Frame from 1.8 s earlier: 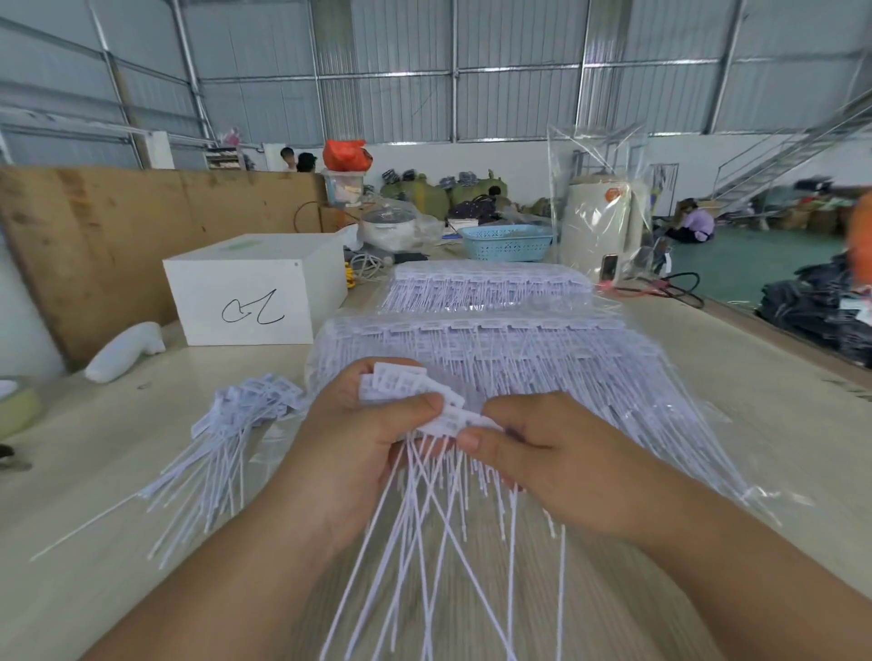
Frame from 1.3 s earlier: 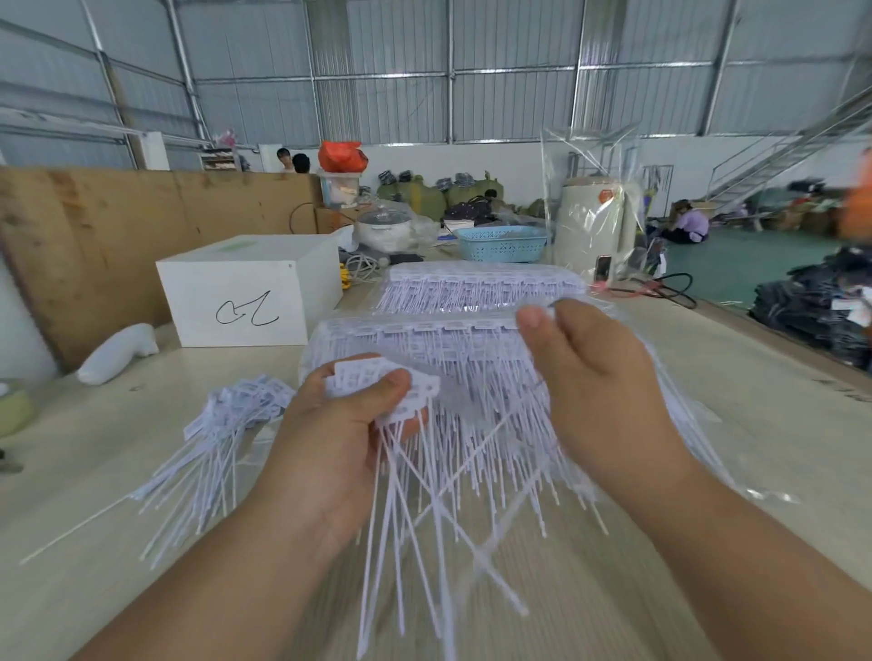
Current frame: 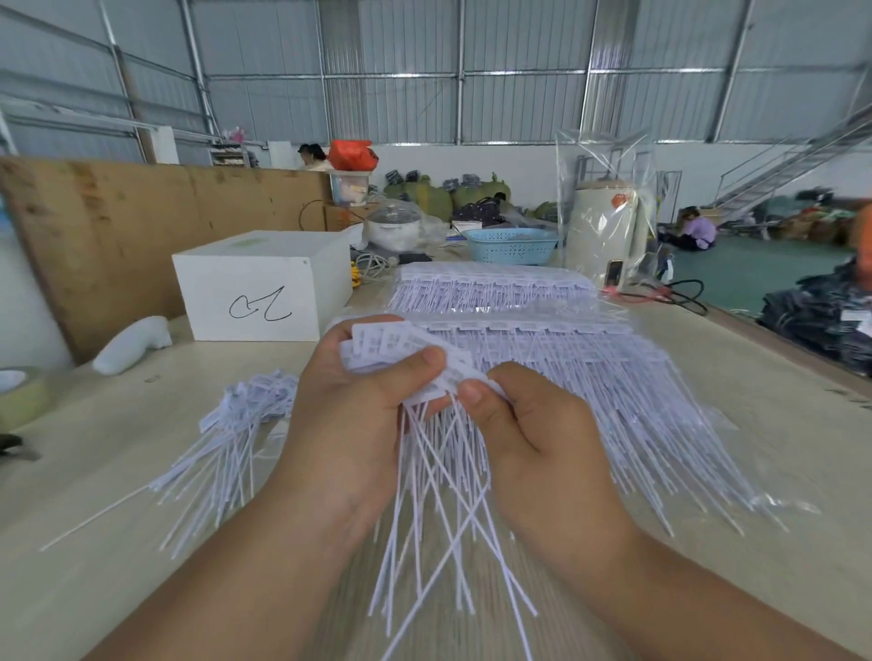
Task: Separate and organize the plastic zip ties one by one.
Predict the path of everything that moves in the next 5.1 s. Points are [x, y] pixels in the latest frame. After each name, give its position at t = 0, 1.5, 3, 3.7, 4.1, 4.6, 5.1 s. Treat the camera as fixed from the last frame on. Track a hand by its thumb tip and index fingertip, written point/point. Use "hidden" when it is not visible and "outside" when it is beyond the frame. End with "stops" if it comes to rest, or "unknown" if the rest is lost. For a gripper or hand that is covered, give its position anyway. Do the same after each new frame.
bunch of white zip ties: [422, 402] [431, 424] [426, 380] [262, 387] hidden hidden hidden
clear plastic bag of zip ties: [538, 375] [538, 375] [538, 375] [538, 375] [538, 375] [484, 360] [491, 363]
left hand: [448, 362]/[410, 319] [461, 383]/[440, 362] [446, 423]/[487, 404] [276, 394]/[245, 400] [390, 390]/[362, 358] [356, 361]/[360, 383] [381, 396]/[387, 406]
right hand: [465, 378]/[481, 431] [448, 396]/[441, 386] [435, 397]/[462, 338] [437, 493]/[437, 449] [408, 461]/[422, 397] [379, 388]/[406, 368] [385, 390]/[407, 367]

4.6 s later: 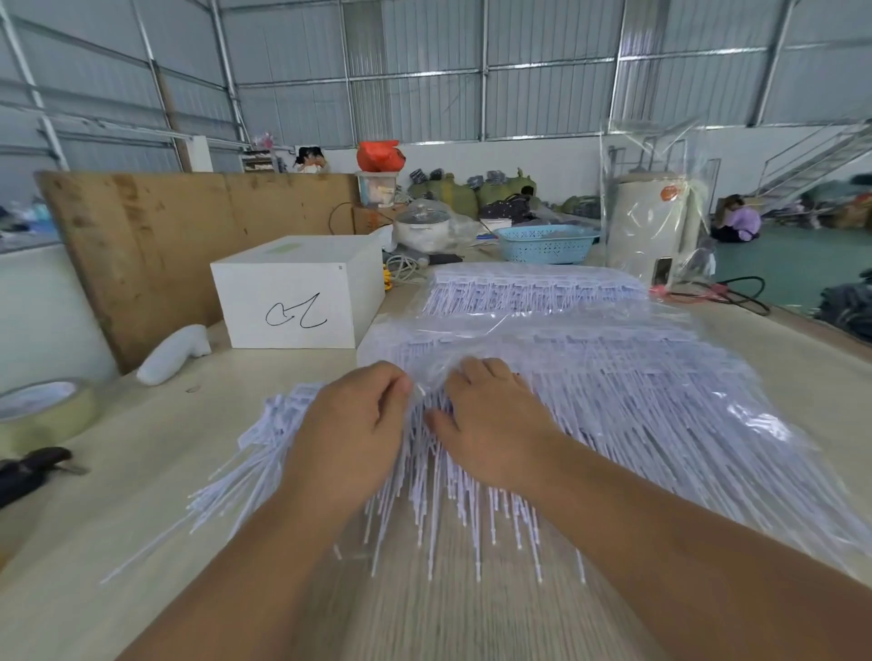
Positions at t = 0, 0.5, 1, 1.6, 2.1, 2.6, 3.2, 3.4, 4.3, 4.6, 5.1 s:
strip of white zip ties: hidden hidden hidden hidden hidden hidden [459, 473] [495, 480] [521, 433] [524, 411] [517, 431]
clear plastic bag of zip ties: [565, 388] [566, 387] [576, 387] [579, 392] [594, 395] [599, 393] [602, 392] [594, 382] [588, 393] stops
left hand: [402, 377]/[407, 401] [428, 413]/[435, 424] [434, 434]/[448, 405] [442, 434]/[416, 363] [456, 419]/[415, 359] [438, 399]/[416, 349] [433, 411]/[415, 344] [423, 426]/[418, 363] [508, 407]/[504, 409] [444, 382]/[452, 392] [492, 406]/[472, 397]
right hand: [425, 404]/[450, 381] [430, 406]/[450, 378] [432, 411]/[450, 344] [446, 417]/[448, 360] [484, 409]/[478, 362] [485, 400]/[453, 373] [451, 465]/[446, 461] [484, 483]/[485, 491] [531, 480]/[527, 400] [561, 410]/[575, 404] [520, 441]/[553, 445]

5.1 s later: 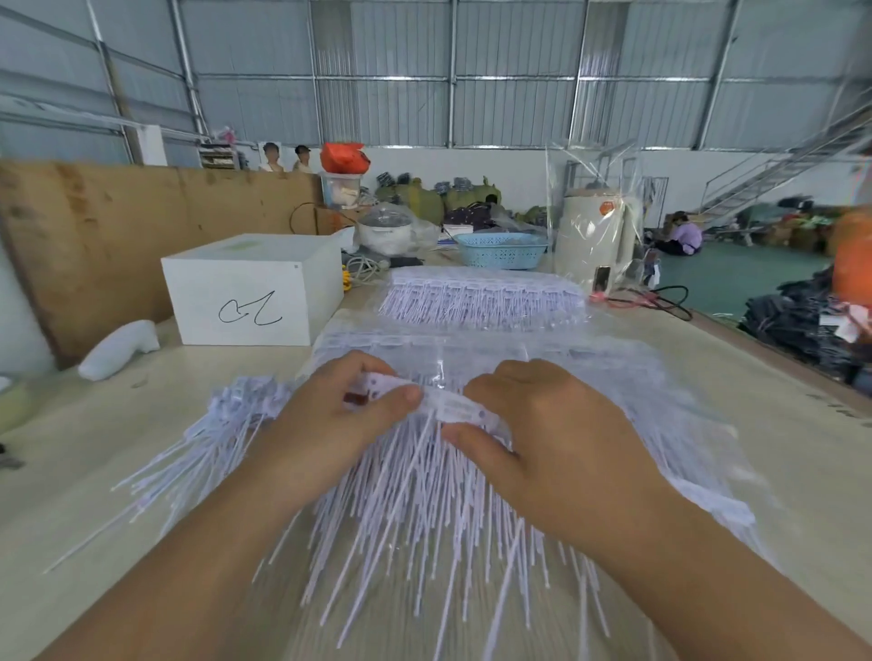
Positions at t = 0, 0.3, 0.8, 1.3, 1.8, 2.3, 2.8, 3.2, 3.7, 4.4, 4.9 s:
strip of white zip ties: [443, 412] [456, 473] [452, 451] [458, 457] [446, 439] [470, 449] [464, 452] [466, 430] [448, 415] [447, 446] [444, 452]
left hand: [421, 390]/[407, 384] [444, 502]/[435, 451] [409, 450]/[429, 422] [441, 433]/[443, 441] [435, 415]/[446, 427] [448, 419]/[454, 441] [449, 412]/[462, 432] [456, 415]/[457, 415] [449, 396]/[443, 413] [463, 417]/[453, 437] [462, 432]/[453, 449]
right hand: [441, 418]/[473, 423] [451, 482]/[484, 488] [479, 449]/[470, 446] [477, 491]/[430, 444] [441, 435]/[481, 468] [436, 459]/[440, 455] [444, 418]/[484, 448] [445, 434]/[496, 472] [442, 399]/[491, 444] [439, 415]/[472, 439] [448, 450]/[465, 448]

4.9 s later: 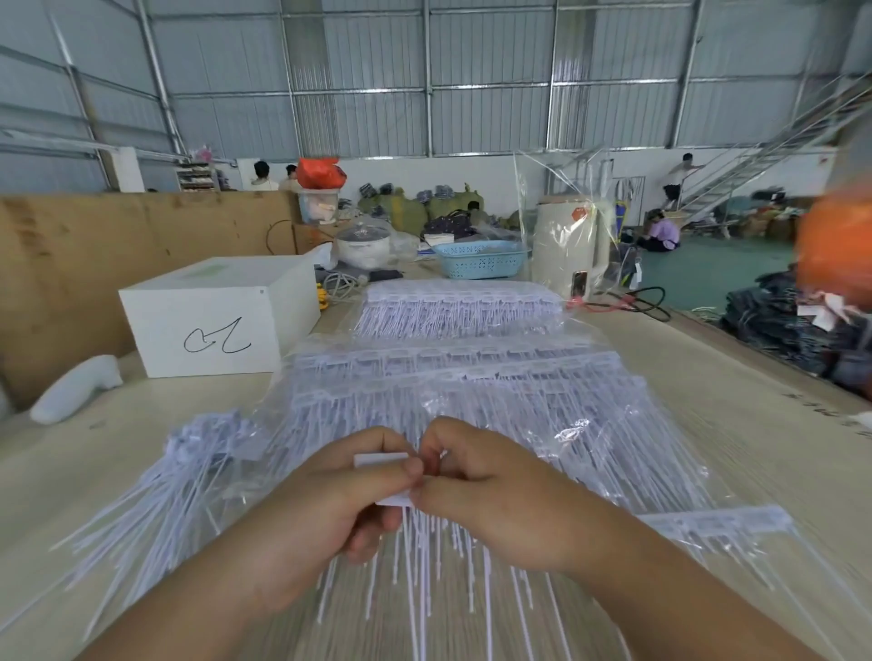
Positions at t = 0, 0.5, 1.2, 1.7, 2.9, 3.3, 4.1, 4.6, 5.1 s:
strip of white zip ties: [402, 493] [403, 481] [403, 438] [412, 417] [413, 473] [408, 484] [388, 472] [402, 472] [393, 463]
left hand: [420, 471]/[412, 489] [428, 472]/[415, 483] [379, 398]/[392, 412] [347, 401]/[348, 411] [416, 453]/[411, 476] [431, 470]/[412, 476] [399, 425]/[393, 446] [401, 415]/[410, 445] [402, 419]/[390, 450]
right hand: [408, 490]/[425, 486] [398, 488]/[429, 510] [398, 417]/[406, 445] [406, 406]/[429, 443] [388, 489]/[412, 510] [406, 501]/[459, 522] [362, 496]/[367, 448] [371, 478]/[376, 407] [403, 458]/[445, 490]

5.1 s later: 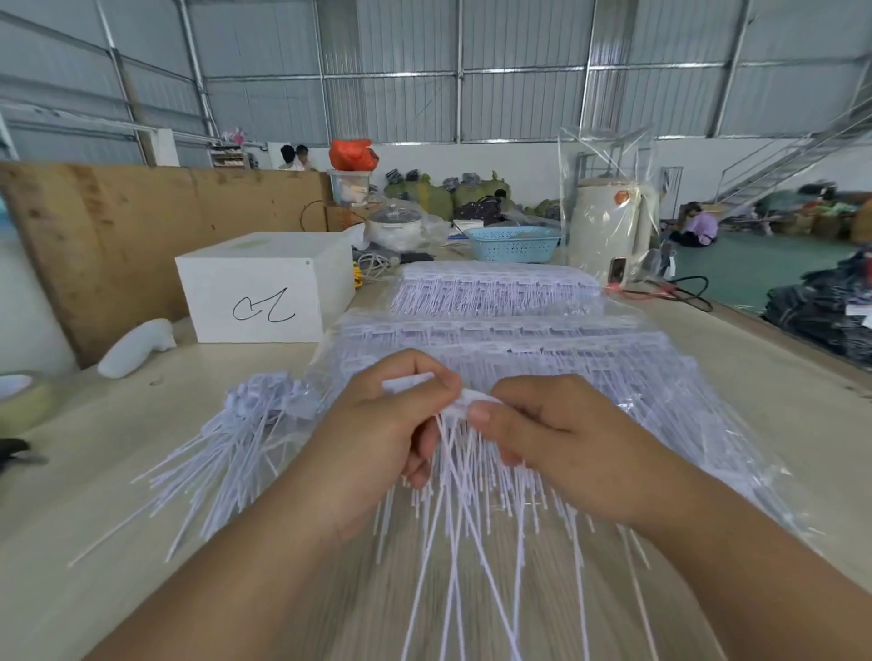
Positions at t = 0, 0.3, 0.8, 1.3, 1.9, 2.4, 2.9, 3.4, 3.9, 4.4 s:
strip of white zip ties: [456, 416] [461, 410] [469, 435] [464, 450] [467, 430] [469, 433] [456, 423] [455, 421] [461, 429] [463, 412]
left hand: [465, 376]/[455, 403] [462, 368]/[454, 395] [473, 397]/[473, 405] [481, 420]/[484, 434] [456, 395]/[460, 405] [489, 425]/[476, 423] [455, 381]/[448, 400] [475, 390]/[456, 397] [482, 405]/[457, 403] [473, 393]/[453, 392]
right hand: [471, 409]/[503, 447] [468, 378]/[517, 433] [466, 392]/[451, 367] [468, 418]/[446, 362] [484, 388]/[478, 401] [476, 383]/[472, 397] [466, 423]/[501, 447] [461, 416]/[454, 359] [454, 436]/[469, 436] [475, 390]/[478, 379]

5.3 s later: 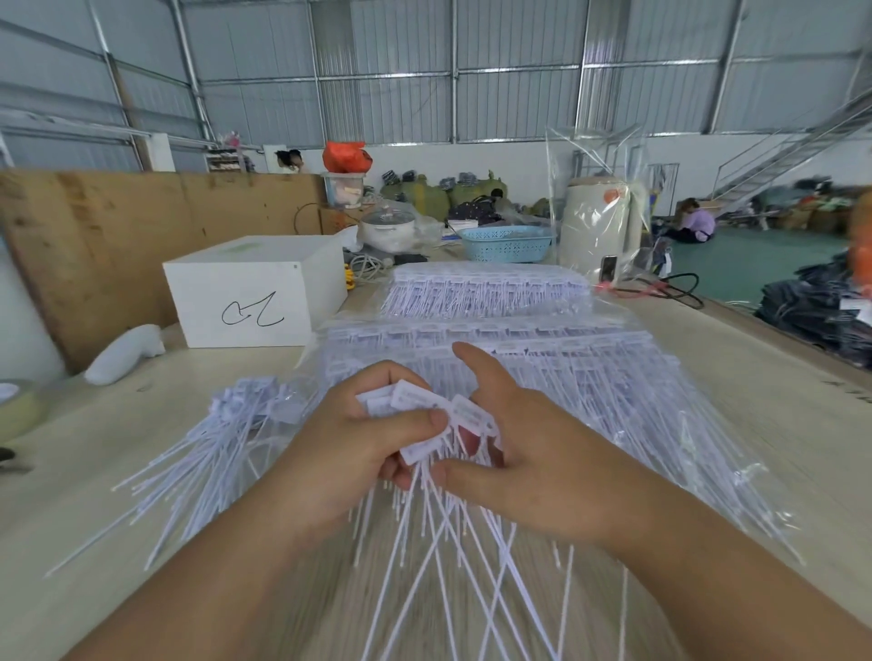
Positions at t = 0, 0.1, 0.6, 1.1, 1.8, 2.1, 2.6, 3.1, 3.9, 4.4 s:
strip of white zip ties: [436, 439] [435, 442] [429, 439] [416, 407] [426, 442] [423, 432] [399, 431] [398, 411] [399, 423] [404, 420]
left hand: [466, 428]/[435, 419] [464, 418]/[440, 418] [451, 415]/[433, 401] [409, 370]/[394, 360] [446, 407]/[435, 402] [446, 394]/[431, 390] [423, 398]/[411, 368] [414, 368]/[405, 343] [404, 378]/[436, 399] [414, 367]/[428, 374]
right hand: [423, 468]/[444, 328] [424, 475]/[442, 329] [414, 470]/[421, 347] [438, 378]/[443, 403] [411, 451]/[415, 416] [414, 440]/[415, 403] [410, 430]/[431, 358] [424, 401]/[418, 432] [431, 387]/[422, 414] [416, 396]/[429, 407]

